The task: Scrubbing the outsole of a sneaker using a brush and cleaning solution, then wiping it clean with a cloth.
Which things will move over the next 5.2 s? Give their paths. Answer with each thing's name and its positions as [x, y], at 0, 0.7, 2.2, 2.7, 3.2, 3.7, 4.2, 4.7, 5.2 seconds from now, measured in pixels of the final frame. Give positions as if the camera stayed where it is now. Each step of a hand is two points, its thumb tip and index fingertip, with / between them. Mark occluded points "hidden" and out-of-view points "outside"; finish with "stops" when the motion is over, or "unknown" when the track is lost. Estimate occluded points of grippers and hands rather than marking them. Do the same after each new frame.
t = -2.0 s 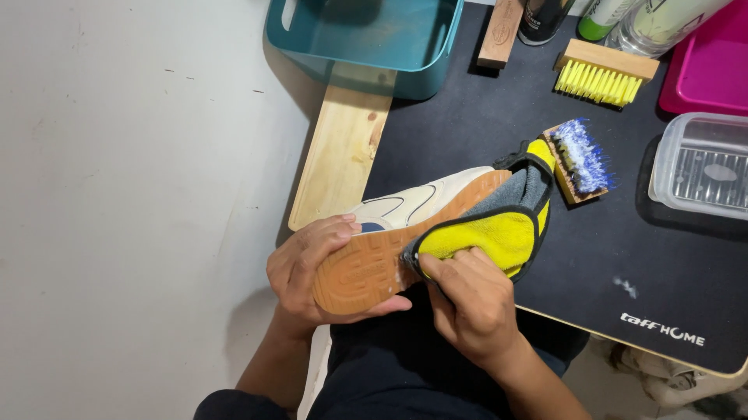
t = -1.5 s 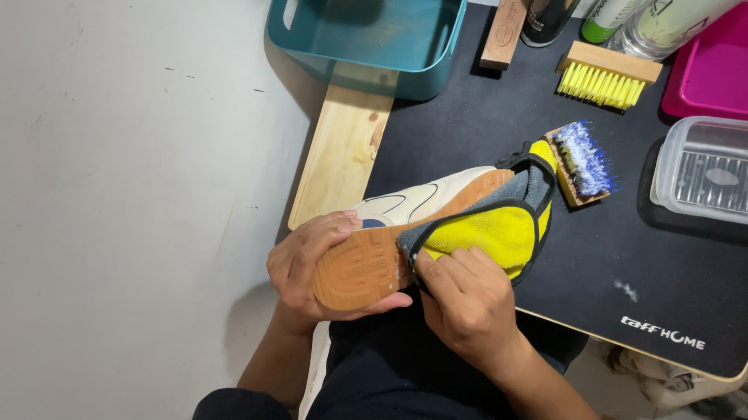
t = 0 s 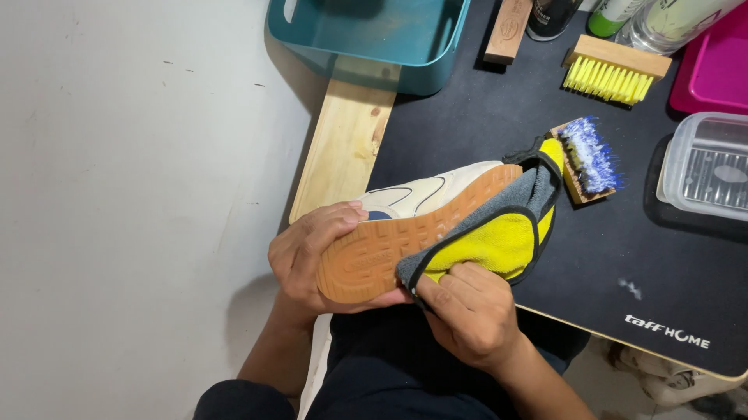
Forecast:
cream sneaker with orange sole: [411, 232] [417, 229] [435, 235] [441, 233] stops
grey and yellow cloth: [491, 231] [502, 230] [531, 196] [539, 198] [553, 197] [561, 212] [543, 214] [540, 227] [547, 231]
left hand: [415, 305]/[354, 224] [425, 310]/[353, 214] [430, 307]/[366, 233] [441, 308]/[373, 237] [442, 309]/[378, 236] [446, 309]/[379, 241] [425, 296]/[393, 232] [435, 291]/[385, 227] [431, 298]/[374, 232]
right hand: [417, 294]/[410, 275] [450, 284]/[443, 272] [538, 191]/[537, 180] [533, 212]/[518, 197] [520, 229]/[505, 214] [509, 239]/[487, 234] [495, 247]/[468, 235] [487, 245]/[463, 237] [566, 217]/[561, 207]

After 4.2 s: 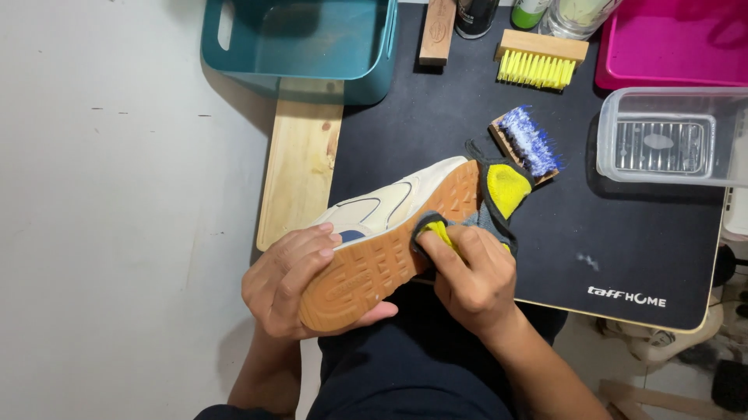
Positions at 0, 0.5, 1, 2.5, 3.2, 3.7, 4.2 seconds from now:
cream sneaker with orange sole: [390, 243] [390, 243] [393, 243] [380, 234] [383, 226] [384, 227] [391, 222]
grey and yellow cloth: [485, 210] [484, 223] [494, 225] [478, 200] [480, 198] [476, 199] [486, 214]
left hand: [378, 308]/[340, 251] [391, 301]/[331, 247] [392, 307]/[325, 253] [372, 295]/[304, 245] [369, 285]/[304, 230] [369, 285]/[304, 230] [364, 279]/[304, 225]
right hand: [446, 249]/[421, 240] [438, 248]/[416, 242] [509, 210]/[503, 201] [478, 204]/[467, 165] [463, 206]/[456, 173] [451, 205]/[445, 175] [505, 198]/[501, 159]

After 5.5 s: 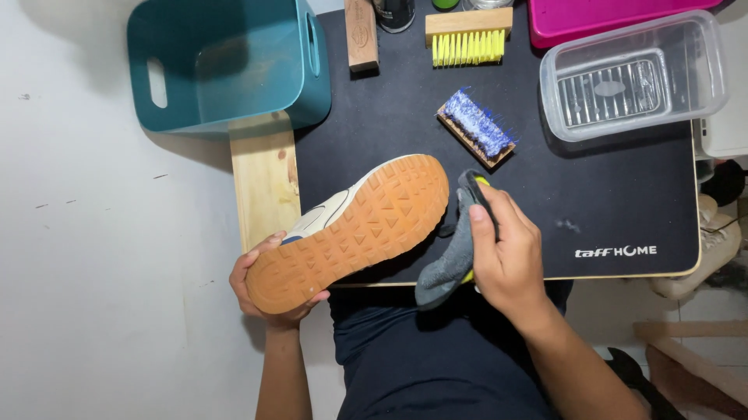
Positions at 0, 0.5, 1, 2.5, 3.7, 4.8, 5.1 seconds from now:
cream sneaker with orange sole: [348, 233] [352, 235] [349, 239] [356, 247] [354, 245] [351, 245] [349, 249]
grey and yellow cloth: [456, 245] [443, 256] [436, 249] [407, 265] [396, 271] [383, 297] [393, 282]
left hand: [336, 294]/[253, 255] [339, 294]/[256, 255] [342, 298]/[260, 264] [348, 307]/[276, 286] [345, 301]/[278, 280] [335, 311]/[279, 279] [317, 310]/[283, 283]
right hand: [482, 203]/[463, 188] [446, 257]/[439, 229] [429, 256]/[421, 223] [415, 242]/[403, 219] [386, 284]/[369, 266] [364, 336]/[358, 313] [384, 301]/[374, 285]

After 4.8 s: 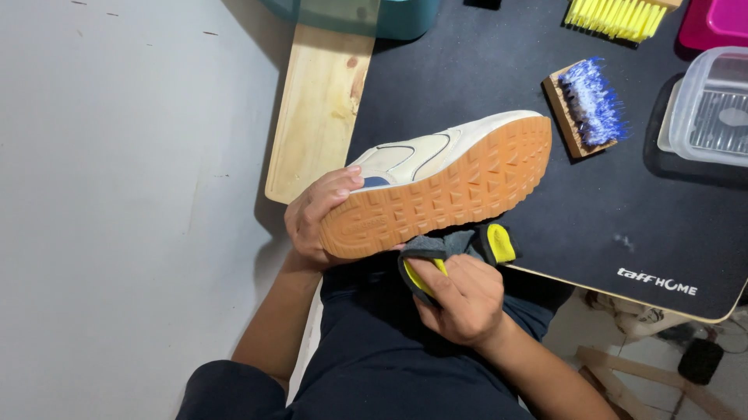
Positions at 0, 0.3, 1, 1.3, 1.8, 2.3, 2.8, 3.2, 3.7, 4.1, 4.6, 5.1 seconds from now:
cream sneaker with orange sole: [436, 184] [442, 187] [446, 185] [449, 183] [453, 184] [449, 180] [440, 180] [423, 177] [413, 180] [437, 175] [423, 180] [436, 174]
grey and yellow cloth: [446, 251] [457, 239] [480, 235] [472, 234] [514, 235] [508, 245] [495, 238] [525, 195] [499, 170] [482, 207] [509, 179] [489, 217]
left hand: [391, 248]/[344, 194] [385, 240]/[355, 199] [402, 242]/[353, 196] [399, 232]/[359, 193] [395, 230]/[365, 196] [405, 235]/[356, 188] [405, 242]/[345, 184] [401, 243]/[338, 173] [405, 236]/[344, 176] [407, 237]/[346, 180] [407, 239]/[342, 179] [395, 245]/[342, 180]
right hand: [414, 283]/[413, 258] [441, 255]/[434, 235] [492, 232]/[481, 218] [470, 234]/[462, 216] [567, 213]/[579, 192] [539, 243]/[536, 219] [541, 238]/[531, 204] [546, 190]/[589, 143] [487, 165]/[499, 140] [509, 207]/[501, 194] [478, 165]/[527, 130] [416, 238]/[406, 227]

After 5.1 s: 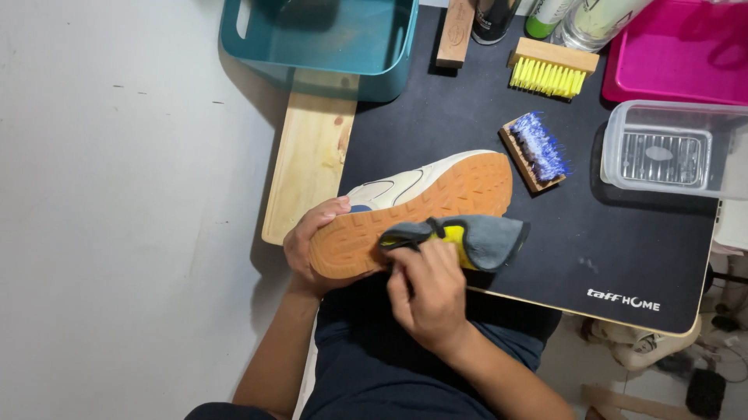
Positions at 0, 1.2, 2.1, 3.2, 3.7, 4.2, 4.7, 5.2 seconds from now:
cream sneaker with orange sole: [411, 208] [397, 217] [411, 206] [361, 213] [420, 203] [418, 209] [404, 216] [369, 225]
grey and yellow cloth: [458, 240] [443, 231] [337, 352] [535, 284] [529, 279] [528, 270] [525, 268] [527, 190]
left hand: [381, 271]/[331, 216] [382, 270]/[330, 220] [382, 266]/[328, 205] [322, 249]/[288, 168] [387, 255]/[338, 186] [375, 247]/[322, 205] [375, 267]/[316, 187] [363, 274]/[317, 194]
right hand: [397, 263]/[388, 254] [454, 225]/[448, 219] [366, 321]/[348, 344] [581, 237]/[590, 229] [577, 238]/[578, 221] [571, 244]/[570, 228] [562, 244]/[558, 225] [552, 147]/[538, 122]

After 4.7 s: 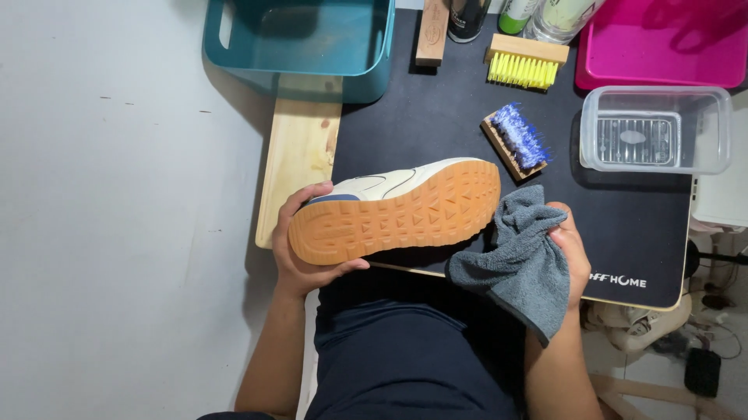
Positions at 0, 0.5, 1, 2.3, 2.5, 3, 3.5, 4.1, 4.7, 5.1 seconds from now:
cream sneaker with orange sole: [395, 211] [362, 222] [384, 231] [428, 219] [449, 222] [469, 208] [454, 206] [452, 209] [458, 213] [467, 214]
grey and yellow cloth: [517, 259] [510, 178] [309, 140] [324, 149] stops
wooden brush with blue bristles: [515, 142] [515, 142] [515, 142] [580, 214] [561, 217] [454, 259] [617, 131] [622, 144] [702, 116] [707, 114]
left hand: [369, 263]/[307, 188] [358, 271]/[309, 195] [370, 267]/[319, 200] [410, 280]/[357, 214] [440, 282]/[382, 218] [431, 268]/[397, 223] [441, 263]/[387, 202] [442, 265]/[386, 202] [442, 269]/[387, 209] [452, 272]/[396, 212]
right hand: [549, 230]/[544, 213] [523, 126]/[510, 105] [336, 153]/[306, 121] [612, 225]/[643, 192] [602, 239]/[614, 192] [464, 272]/[480, 230] [646, 134]/[633, 99] [653, 144]/[636, 111] [726, 134]/outside [746, 132]/outside

